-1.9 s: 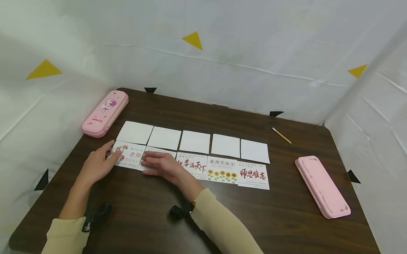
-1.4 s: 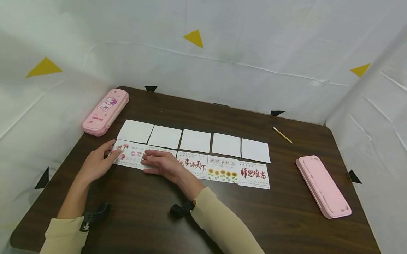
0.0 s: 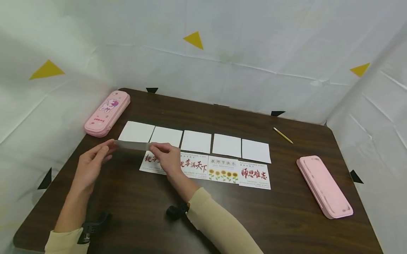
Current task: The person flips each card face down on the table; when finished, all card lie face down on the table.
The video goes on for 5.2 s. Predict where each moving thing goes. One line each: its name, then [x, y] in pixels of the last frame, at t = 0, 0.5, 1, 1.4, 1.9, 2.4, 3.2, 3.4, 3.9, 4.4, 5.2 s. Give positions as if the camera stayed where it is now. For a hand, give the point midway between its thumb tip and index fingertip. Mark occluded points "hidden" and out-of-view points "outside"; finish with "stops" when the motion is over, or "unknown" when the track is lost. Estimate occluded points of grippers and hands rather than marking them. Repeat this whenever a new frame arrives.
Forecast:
greeting card with pink flowers: [132, 145] [131, 146] [126, 152] [127, 153] [127, 154] [127, 154] [123, 151] stops
left hand: [117, 142] [118, 141] [117, 145] [119, 147] [120, 148] [120, 148] [147, 152] [148, 152] [148, 153] [150, 153] [147, 149]
right hand: [154, 145] [152, 149] [145, 157] [144, 158] [144, 159] [144, 159] [179, 159] stops

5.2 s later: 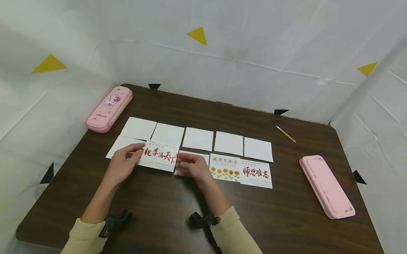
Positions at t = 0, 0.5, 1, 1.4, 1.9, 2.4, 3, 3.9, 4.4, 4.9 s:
left hand: [148, 146] [145, 145] [148, 144] [150, 145] [152, 148] [153, 149] [172, 158] [180, 163] stops
right hand: [180, 158] [179, 153] [180, 153] [178, 159] [176, 160] [175, 160] [201, 159] [210, 163] stops

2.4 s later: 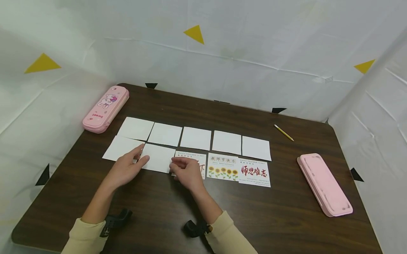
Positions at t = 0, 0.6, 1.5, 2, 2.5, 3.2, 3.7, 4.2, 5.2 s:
left hand: [151, 149] [170, 158] [177, 163] [178, 162] [178, 160] [177, 159] [176, 154] [177, 155] [179, 158]
right hand: [173, 160] [199, 159] [208, 162] [208, 162] [209, 161] [209, 161] [209, 156] [209, 160] [207, 162]

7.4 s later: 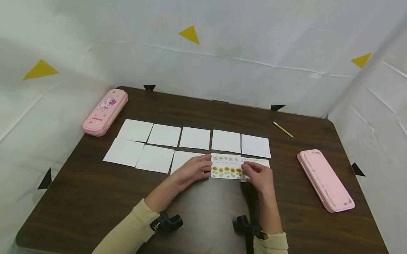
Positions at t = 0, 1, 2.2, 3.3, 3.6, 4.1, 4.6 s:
left hand: [213, 158] [206, 156] [207, 157] [210, 159] [222, 160] [248, 167] [248, 166]
right hand: [243, 162] [241, 162] [240, 163] [243, 163] [257, 161] [273, 167] [273, 168]

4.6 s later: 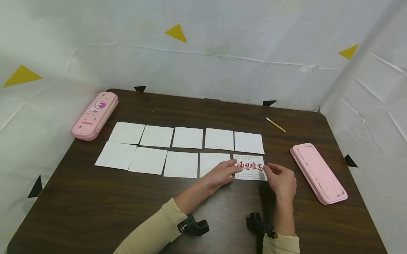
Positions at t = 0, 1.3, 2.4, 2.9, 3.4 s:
greeting card with four large red characters: [250, 167] [252, 168] [256, 160] [253, 166] [250, 168]

